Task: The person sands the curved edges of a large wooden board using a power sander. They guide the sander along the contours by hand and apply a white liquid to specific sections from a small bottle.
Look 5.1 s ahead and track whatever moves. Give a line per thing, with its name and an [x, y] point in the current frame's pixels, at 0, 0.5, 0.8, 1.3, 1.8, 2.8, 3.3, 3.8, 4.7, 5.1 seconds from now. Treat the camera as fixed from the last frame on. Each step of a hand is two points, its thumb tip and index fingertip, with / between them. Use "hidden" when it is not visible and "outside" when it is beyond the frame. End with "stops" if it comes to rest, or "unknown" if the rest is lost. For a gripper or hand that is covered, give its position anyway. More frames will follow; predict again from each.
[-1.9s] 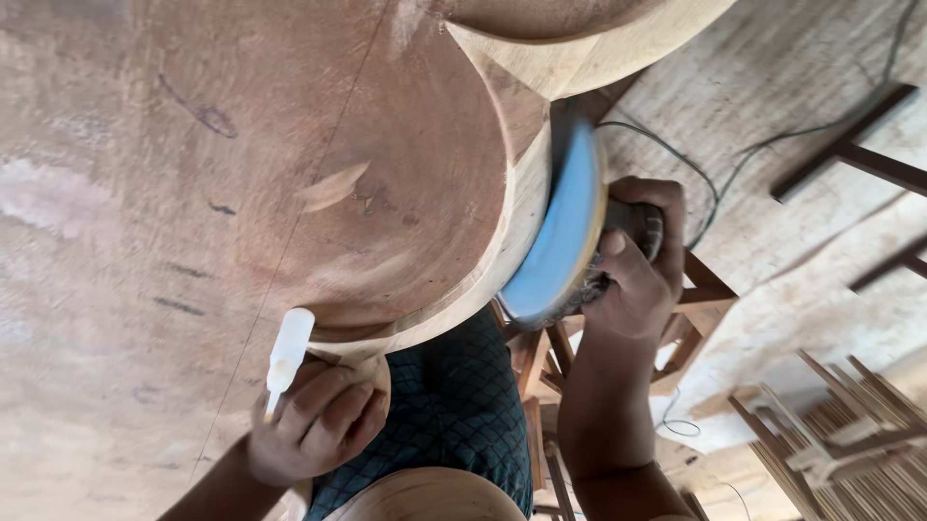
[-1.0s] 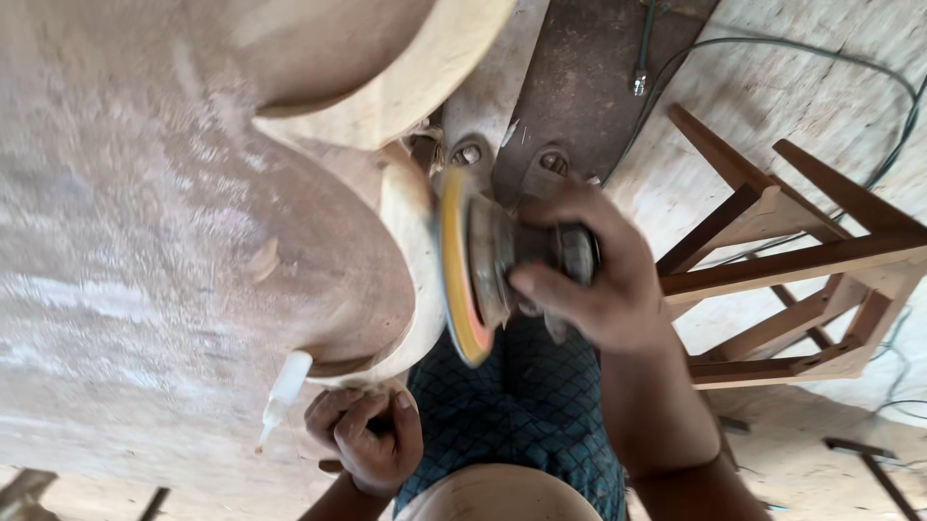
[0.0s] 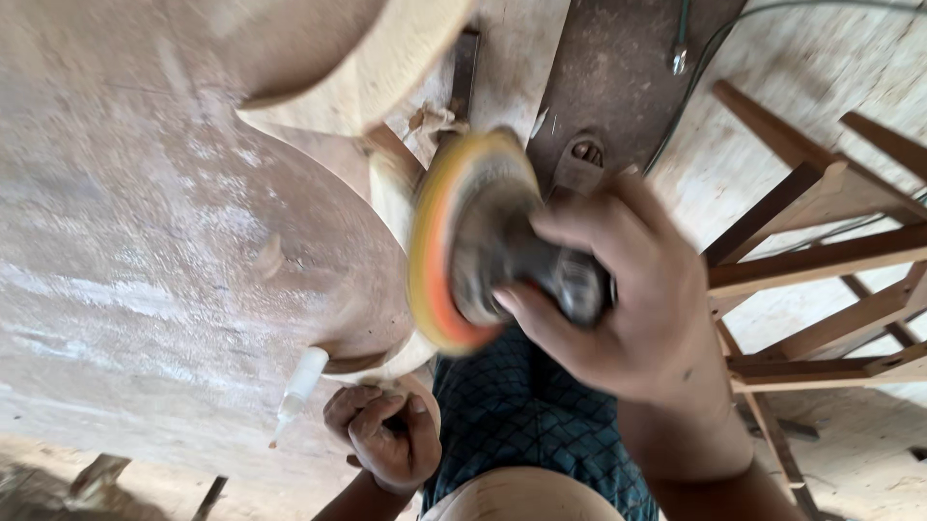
power sander with yellow and blue disc: [492, 253] [483, 241] [496, 340] [514, 330] [509, 308] [512, 311] [517, 318] [530, 293] [487, 233] [533, 335]
left hand: [411, 398]/[396, 398] [409, 397]/[395, 398] [410, 404]/[399, 404] [408, 408]/[397, 414] [395, 417]/[392, 415] [418, 406]/[414, 401] [417, 409]/[414, 403] [410, 452]/[405, 411] [386, 443]/[369, 423] [434, 420]/[398, 426]
right hand: [520, 288]/[554, 223] [514, 280]/[536, 221] [509, 371]/[528, 312] [535, 342]/[541, 291] [536, 341]/[532, 298] [518, 347]/[540, 300] [519, 361]/[551, 310] [532, 333]/[571, 284] [522, 261]/[534, 209] [545, 371]/[560, 305]

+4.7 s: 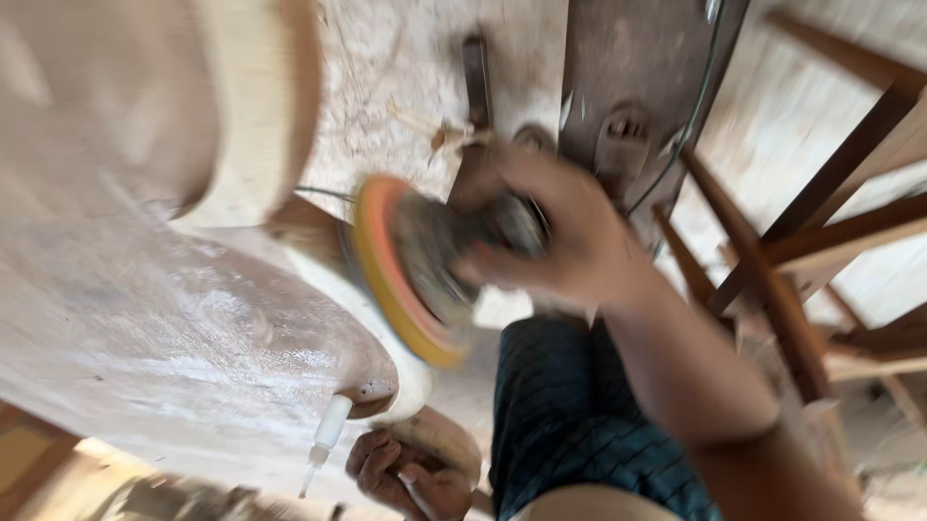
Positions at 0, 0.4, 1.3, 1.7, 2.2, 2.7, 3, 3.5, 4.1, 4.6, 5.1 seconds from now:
power sander with yellow and blue disc: [437, 258] [492, 350] [480, 306] [473, 309] [477, 288] [477, 256] [466, 254] [444, 244] [452, 231] [447, 219] [479, 275]
left hand: [410, 448]/[397, 429] [451, 425]/[420, 432] [421, 455]/[409, 426] [426, 444]/[413, 422] [444, 438]/[427, 425] [458, 437]/[439, 434] unknown
right hand: [477, 279]/[480, 227] [507, 384]/[516, 318] [500, 325]/[498, 278] [506, 332]/[501, 272] [512, 315]/[495, 255] [500, 278]/[494, 217] [489, 271]/[483, 213] [465, 255]/[463, 194] [487, 233]/[442, 150] [468, 213]/[431, 130] [502, 286]/[508, 234]

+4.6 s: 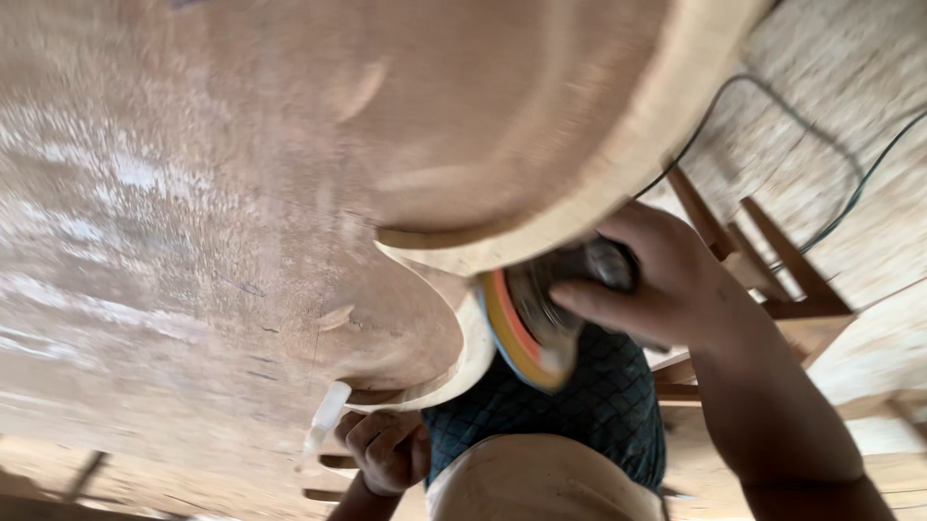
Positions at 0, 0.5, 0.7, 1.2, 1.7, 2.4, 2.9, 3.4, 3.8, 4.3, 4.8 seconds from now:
power sander with yellow and blue disc: [547, 301] [531, 334] [549, 328] [544, 313] [539, 337] [545, 332] [538, 333] [547, 360] [515, 368] [531, 353] [544, 319]
right hand: [565, 303]/[554, 236] [552, 349]/[556, 310] [560, 335]/[558, 297] [557, 324]/[555, 282] [559, 350]/[557, 316] [566, 340]/[560, 310] [555, 354]/[561, 317] [558, 388]/[574, 346] [539, 394]/[568, 354] [539, 344]/[567, 306] [548, 289]/[548, 258]

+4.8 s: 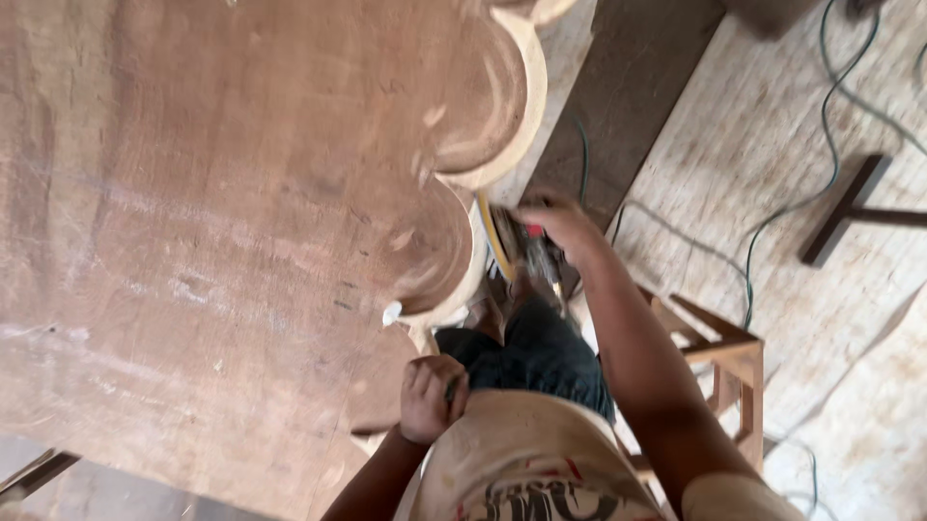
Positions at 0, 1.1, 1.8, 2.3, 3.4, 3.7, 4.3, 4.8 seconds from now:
power sander with yellow and blue disc: [516, 240] [508, 237] [507, 233] [515, 288] [521, 263] [533, 282] [540, 301] [545, 275]
left hand: [450, 366]/[442, 356] [405, 145]/[376, 123] [403, 138]/[372, 114] [411, 121]/[376, 93] [409, 109]/[361, 72] [407, 107]/[361, 72] [412, 104]/[380, 72] [412, 107]/[375, 74]
right hand: [515, 208]/[514, 201] [507, 222]/[510, 215] [507, 214]/[510, 213] [523, 284]/[527, 280] [529, 273]/[540, 263] [537, 292]/[547, 279] [547, 309]/[555, 295] [550, 282]/[559, 270]

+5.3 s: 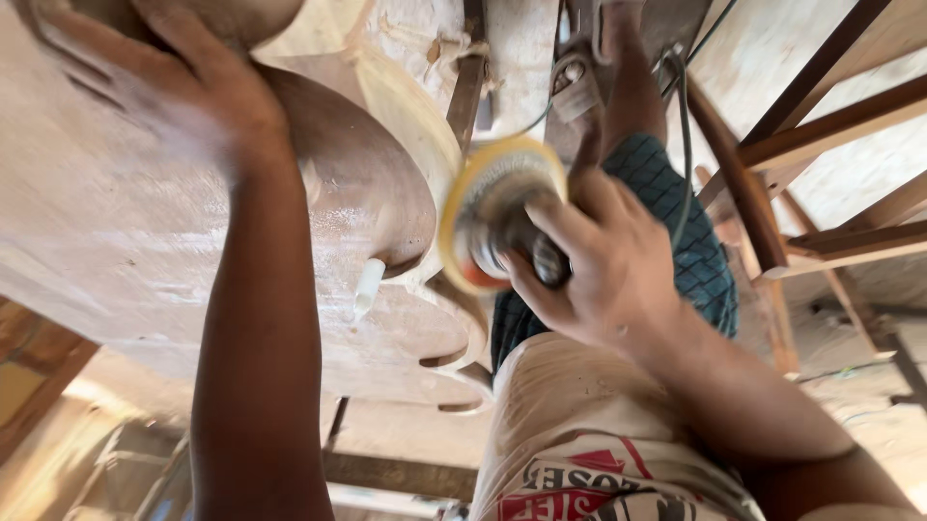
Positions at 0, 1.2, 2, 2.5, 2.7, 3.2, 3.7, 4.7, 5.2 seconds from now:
power sander with yellow and blue disc: [507, 224] [405, 149] [423, 114] [494, 208] [471, 188] [405, 104] [443, 26] [353, 42] [302, 20]
left hand: [154, 12]/[46, 0] [181, 7]/[96, 15] outside outside outside outside [89, 17]/[10, 3] [163, 30]/[84, 41] unknown
right hand: [509, 261]/[533, 218] [427, 179]/[437, 136] [443, 119]/[472, 83] [512, 211]/[518, 155] [484, 178]/[499, 123] [373, 72]/[405, 22] [460, 33]/[492, 13] [355, 68]/[437, 9] [283, 49]/outside

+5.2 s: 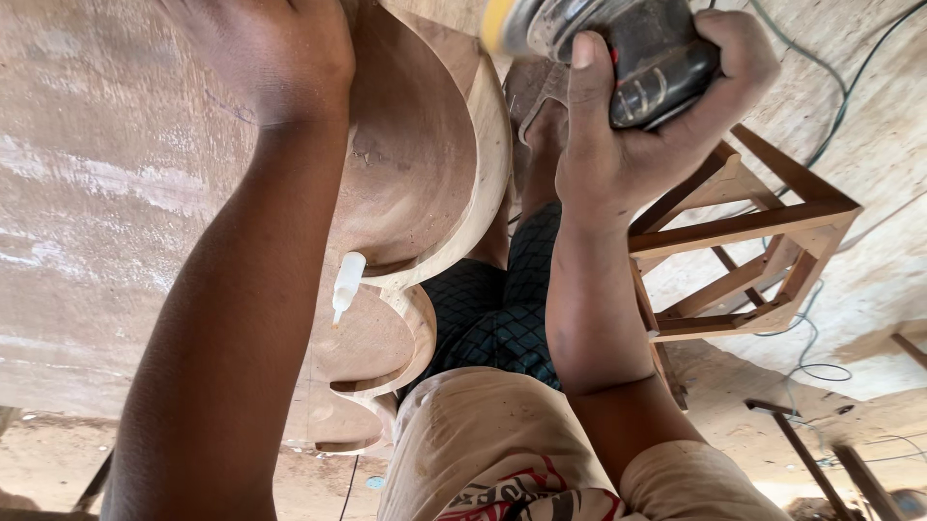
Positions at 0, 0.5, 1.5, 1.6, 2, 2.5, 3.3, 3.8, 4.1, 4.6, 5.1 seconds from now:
power sander with yellow and blue disc: [616, 41] [560, 28] [579, 33] [574, 30] [590, 38] [609, 27] [610, 50] [613, 48] [648, 27] [599, 64] [599, 71]
right hand: [588, 55]/[701, 28] [532, 38]/[656, 14] [593, 68]/[632, 58] [599, 61]/[632, 48] [609, 74]/[630, 57] [616, 72]/[640, 60] [608, 88]/[649, 79] [624, 82]/[656, 73] [658, 62]/[688, 59] [589, 104]/[637, 104] [582, 102]/[639, 107]

